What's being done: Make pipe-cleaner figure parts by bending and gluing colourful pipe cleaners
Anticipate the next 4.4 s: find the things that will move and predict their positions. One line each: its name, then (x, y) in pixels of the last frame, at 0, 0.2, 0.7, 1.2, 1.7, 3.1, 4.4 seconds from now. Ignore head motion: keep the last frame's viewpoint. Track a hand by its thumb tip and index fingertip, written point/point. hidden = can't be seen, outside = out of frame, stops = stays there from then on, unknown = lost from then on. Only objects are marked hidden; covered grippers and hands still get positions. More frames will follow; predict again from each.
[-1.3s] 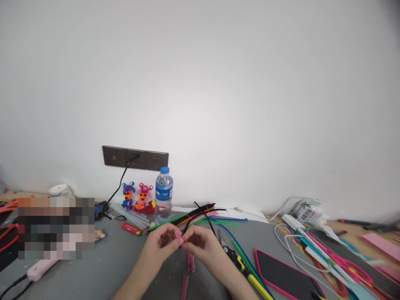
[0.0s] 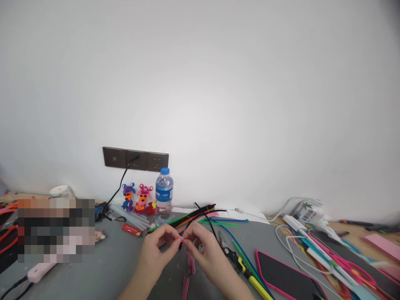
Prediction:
small folded pink pipe cleaner: (182, 239) (181, 239) (182, 239) (186, 247) (185, 245) (180, 241) (173, 260)
left hand: (178, 237)/(178, 241) (178, 239)/(178, 242) (179, 238)/(178, 242) (184, 244)/(186, 250) (184, 246)/(185, 248) (183, 237)/(182, 241) (181, 237)/(189, 240)
right hand: (184, 239)/(183, 244) (184, 241)/(182, 246) (185, 241)/(183, 246) (187, 245)/(189, 256) (184, 242)/(186, 249) (199, 254)/(186, 250) (209, 238)/(195, 234)

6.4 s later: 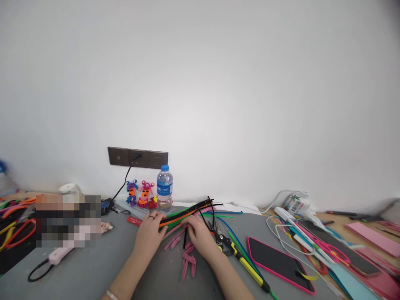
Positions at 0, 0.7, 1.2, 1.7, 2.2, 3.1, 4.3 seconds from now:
left hand: (164, 224)/(167, 220) (165, 229)/(168, 224) (171, 218)/(171, 215) (168, 222)/(169, 205) (164, 214)/(165, 204) (168, 222)/(171, 216) (171, 229)/(174, 219)
right hand: (190, 225)/(180, 226) (191, 222)/(183, 222) (189, 229)/(178, 224) (189, 232)/(177, 226) (188, 230)/(178, 211) (189, 224)/(184, 204) (193, 220)/(188, 202)

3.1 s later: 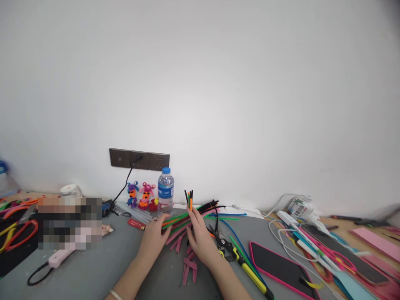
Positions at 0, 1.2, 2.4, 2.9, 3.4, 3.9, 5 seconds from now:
long green pipe cleaner: hidden hidden hidden hidden hidden (191, 217) (202, 213)
left hand: (169, 225)/(172, 219) (172, 232)/(175, 222) (171, 226)/(173, 235) (173, 223)/(174, 217) (171, 223)/(172, 222) (165, 215)/(163, 213) (158, 210)/(154, 209)
right hand: (191, 227)/(186, 207) (194, 224)/(189, 205) (192, 222)/(186, 220) (191, 220)/(184, 219) (186, 228)/(179, 227) (189, 229)/(179, 222) (182, 230)/(181, 217)

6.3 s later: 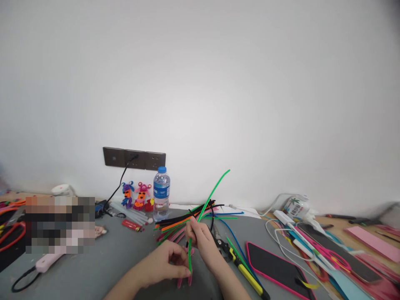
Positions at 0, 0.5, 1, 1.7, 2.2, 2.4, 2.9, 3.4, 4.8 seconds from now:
long green pipe cleaner: (202, 213) (202, 213) (201, 213) (202, 214) (208, 215) (210, 223) (212, 234) (207, 212) (192, 213)
left hand: (193, 275)/(186, 275) (194, 274)/(186, 271) (191, 266)/(185, 269) (193, 274)/(181, 270) (180, 234)/(171, 241) (171, 222)/(167, 230) (165, 217)/(163, 226) (178, 231)/(179, 233) (190, 257)/(177, 259)
right hand: (191, 217)/(195, 241) (191, 216)/(195, 238) (193, 216)/(199, 239) (194, 215)/(197, 238) (196, 212)/(193, 224) (185, 223)/(192, 230) (173, 234)/(180, 238) (201, 210)/(197, 227) (187, 219)/(187, 229)

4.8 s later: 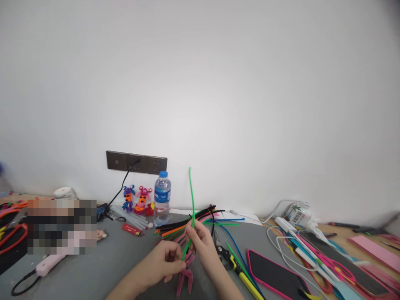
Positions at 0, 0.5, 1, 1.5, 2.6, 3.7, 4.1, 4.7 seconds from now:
long green pipe cleaner: (193, 218) (215, 239) (215, 269) (215, 226) (216, 235) (205, 219) (194, 221) (215, 230)
left hand: (191, 263)/(177, 266) (171, 230)/(160, 241) (162, 219)/(154, 235) (175, 229)/(167, 241) (177, 230)/(169, 244) (189, 248)/(187, 247) (195, 274)/(188, 276) (178, 231)/(172, 240)
right hand: (188, 224)/(188, 234) (190, 223)/(194, 246) (169, 242)/(175, 257) (190, 225)/(183, 226) (184, 229)/(193, 237) (195, 220)/(192, 234) (189, 227)/(191, 232) (192, 228)/(197, 234)

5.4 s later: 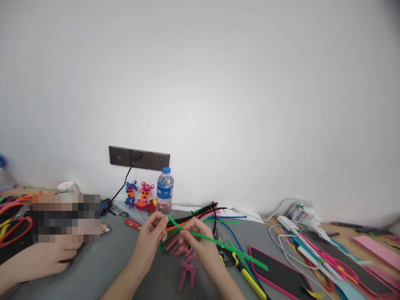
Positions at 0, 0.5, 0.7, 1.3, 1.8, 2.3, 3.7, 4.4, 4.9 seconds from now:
long green pipe cleaner: (216, 242) (208, 214) (201, 214) (209, 213) (215, 234) (181, 265) (215, 224) (209, 241) (155, 262)
left hand: (169, 216)/(165, 225) (189, 243)/(188, 244) (196, 260)/(189, 264) (191, 245)/(179, 254) (172, 221)/(166, 235) (163, 215)/(156, 229) (194, 258)/(186, 271) (175, 221)/(168, 232) (165, 217)/(160, 226)
right hand: (181, 229)/(184, 233) (206, 213)/(203, 232) (199, 217)/(200, 239) (196, 219)/(194, 231) (187, 226)/(195, 236) (167, 249)/(165, 254) (205, 215)/(207, 244) (184, 229)/(192, 253) (158, 276)/(151, 246)

